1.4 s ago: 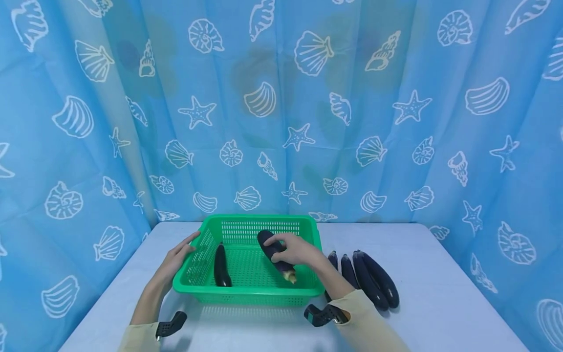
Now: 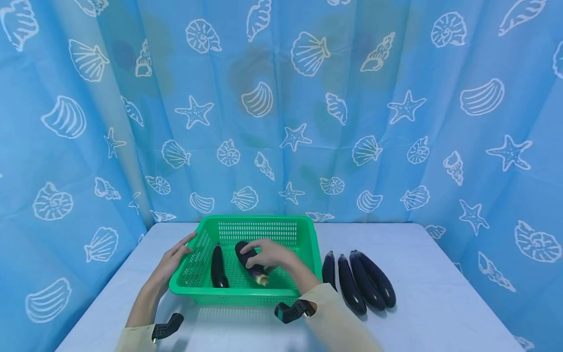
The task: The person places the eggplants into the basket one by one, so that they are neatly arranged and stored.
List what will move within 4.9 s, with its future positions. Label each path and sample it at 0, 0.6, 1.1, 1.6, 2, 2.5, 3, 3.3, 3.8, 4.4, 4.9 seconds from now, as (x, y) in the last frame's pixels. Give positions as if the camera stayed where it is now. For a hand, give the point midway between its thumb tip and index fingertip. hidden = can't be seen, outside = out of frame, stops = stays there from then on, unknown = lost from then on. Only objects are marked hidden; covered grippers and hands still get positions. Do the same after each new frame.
thick purple eggplant: (251, 262) (243, 267) (237, 269) (234, 269) (233, 268) stops
right hand: (250, 256) (242, 262) (238, 264) (236, 263) (235, 262) (239, 264) (236, 268) (236, 270) (238, 272) (245, 271) (258, 261)

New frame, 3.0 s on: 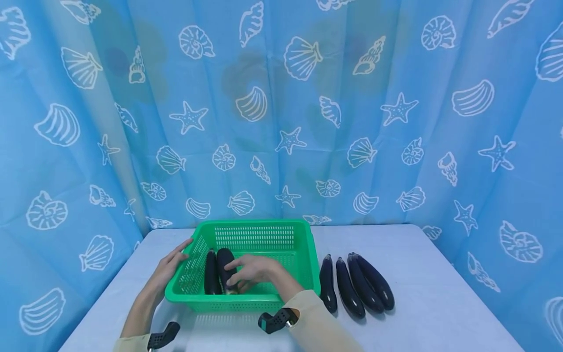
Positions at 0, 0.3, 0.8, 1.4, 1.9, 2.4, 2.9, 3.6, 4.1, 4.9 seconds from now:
right hand: (233, 273) (232, 275) (234, 277) (242, 275) (255, 265) (272, 255) (295, 247) (322, 248) (337, 252) (360, 252)

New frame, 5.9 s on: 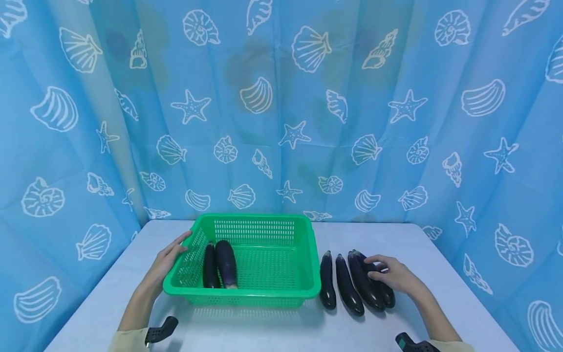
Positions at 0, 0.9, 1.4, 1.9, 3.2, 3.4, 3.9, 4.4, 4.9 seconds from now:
slender dark eggplant: (377, 278) (378, 278) (379, 278) (377, 278) (375, 273) (376, 271) (375, 267) (365, 260) (353, 254)
right hand: (367, 264) (370, 266) (371, 267) (372, 269) (374, 262) (375, 261) (373, 257) (364, 251) (352, 246)

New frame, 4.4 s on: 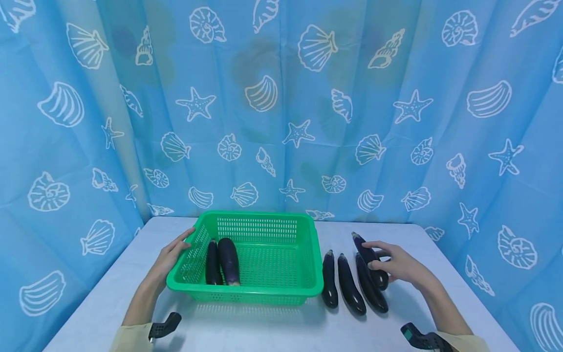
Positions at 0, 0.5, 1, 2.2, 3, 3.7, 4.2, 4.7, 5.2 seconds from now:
slender dark eggplant: (370, 260) (359, 253) (349, 249) (314, 246) (301, 249) (289, 253) (276, 257) (262, 265) (256, 267)
right hand: (366, 251) (355, 245) (346, 241) (312, 237) (300, 240) (287, 243) (274, 248) (260, 255) (255, 261)

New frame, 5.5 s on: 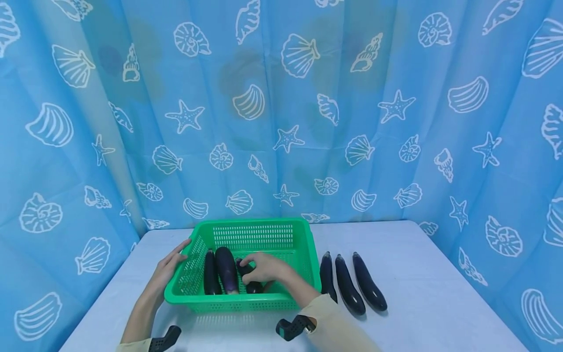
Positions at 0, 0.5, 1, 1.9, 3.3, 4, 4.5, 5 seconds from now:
right hand: (248, 269) (245, 271) (242, 272) (242, 276) (257, 272) (271, 264) (285, 251) (304, 244)

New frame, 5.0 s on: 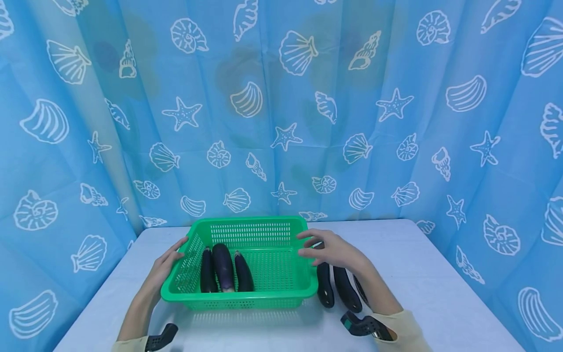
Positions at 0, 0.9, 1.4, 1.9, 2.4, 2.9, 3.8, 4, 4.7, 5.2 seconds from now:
slender dark eggplant: (361, 286) (361, 286) (361, 286) (361, 286) (361, 286) (361, 286) (364, 280) stops
right hand: (301, 242) (329, 246) (340, 248) (349, 248) (358, 253) (359, 262) stops

